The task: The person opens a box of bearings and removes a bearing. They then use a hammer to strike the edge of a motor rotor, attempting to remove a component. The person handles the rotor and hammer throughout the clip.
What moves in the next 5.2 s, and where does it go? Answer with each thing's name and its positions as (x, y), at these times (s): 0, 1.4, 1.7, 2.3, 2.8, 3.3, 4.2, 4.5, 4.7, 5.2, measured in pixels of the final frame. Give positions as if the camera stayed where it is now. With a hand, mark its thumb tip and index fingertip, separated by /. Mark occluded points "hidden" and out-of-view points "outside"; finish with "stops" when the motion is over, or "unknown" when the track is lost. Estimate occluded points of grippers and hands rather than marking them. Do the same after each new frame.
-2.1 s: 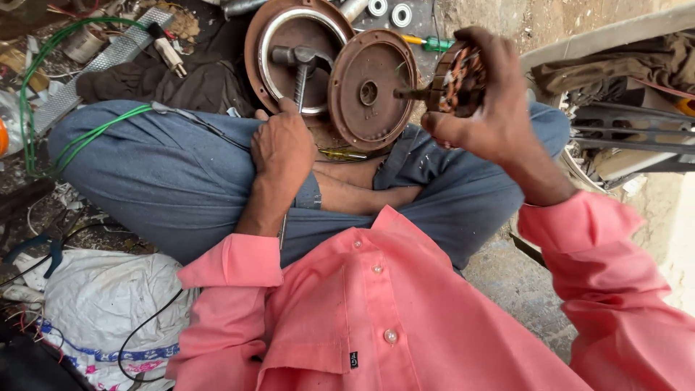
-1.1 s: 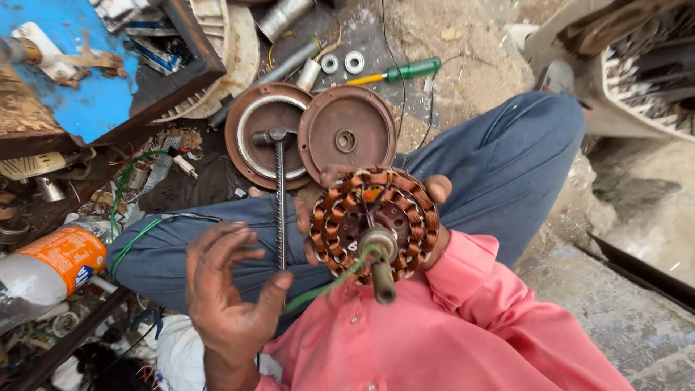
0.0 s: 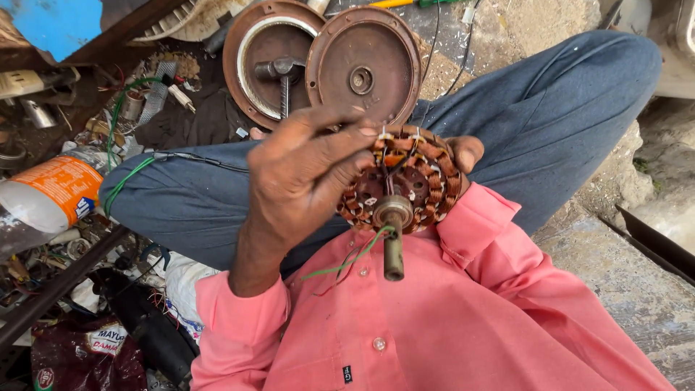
copper-wound motor rotor with shaft: (400, 182) (388, 116) (383, 115) (387, 114) (373, 122) (382, 111) (376, 111) (349, 114) (315, 98) (326, 105)
left hand: (369, 161)/(365, 123) (359, 133)/(299, 66) (372, 126)/(321, 65) (352, 114)/(311, 65) (263, 80)/(234, 65) (289, 128)/(285, 116) (362, 170)/(317, 68) (340, 183)/(312, 55) (299, 157)/(301, 49) (316, 180)/(286, 47)
right hand: (451, 131)/(372, 103) (448, 99)/(380, 64) (436, 104)/(375, 61) (425, 110)/(376, 54) (386, 141)/(382, 51) (412, 113)/(387, 50) (413, 88)/(369, 69) (377, 82)/(348, 79) (360, 126)/(374, 66) (345, 131)/(352, 104)

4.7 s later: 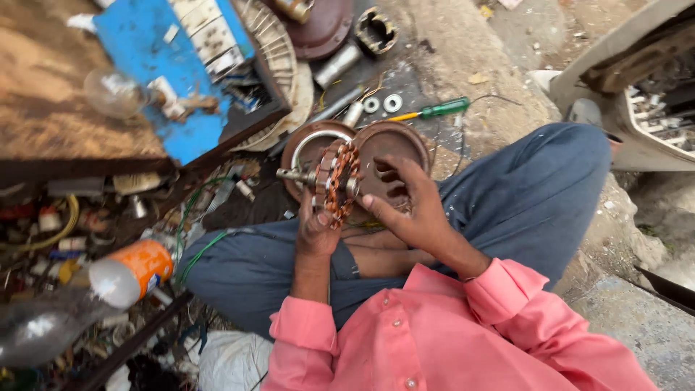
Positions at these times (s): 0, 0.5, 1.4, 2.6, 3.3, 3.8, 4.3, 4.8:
copper-wound motor rotor with shaft: (335, 181) (342, 184) outside outside (424, 145) (426, 122) (399, 141) (414, 144)
left hand: (325, 217)/(323, 154) (338, 230)/(315, 152) outside outside (441, 205)/(375, 87) (232, 278)/(223, 222) (158, 321)/(176, 250) (155, 326)/(182, 268)
right hand: (366, 197)/(373, 160) (356, 202)/(360, 184) (409, 127)/(414, 117) (440, 112)/(417, 101) (483, 130)/(413, 103) (490, 113)/(404, 98) (449, 132)/(399, 114) (439, 141)/(405, 112)

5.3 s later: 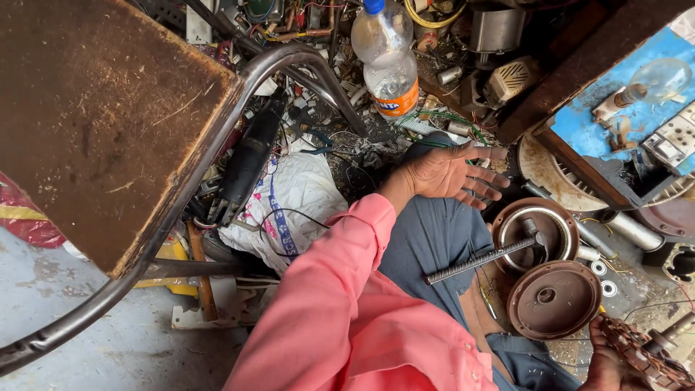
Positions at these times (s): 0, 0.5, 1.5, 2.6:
copper-wound motor rotor with shaft: (645, 354) (659, 359) (662, 380) outside
hammer with rebar handle: (486, 257) (486, 257) (503, 236) (538, 209)
left hand: (472, 145)/(505, 154) (472, 147)/(505, 155) (490, 237)/(491, 230) (578, 274)/(591, 258)
right hand: outside/(675, 335) outside/(674, 330) outside outside

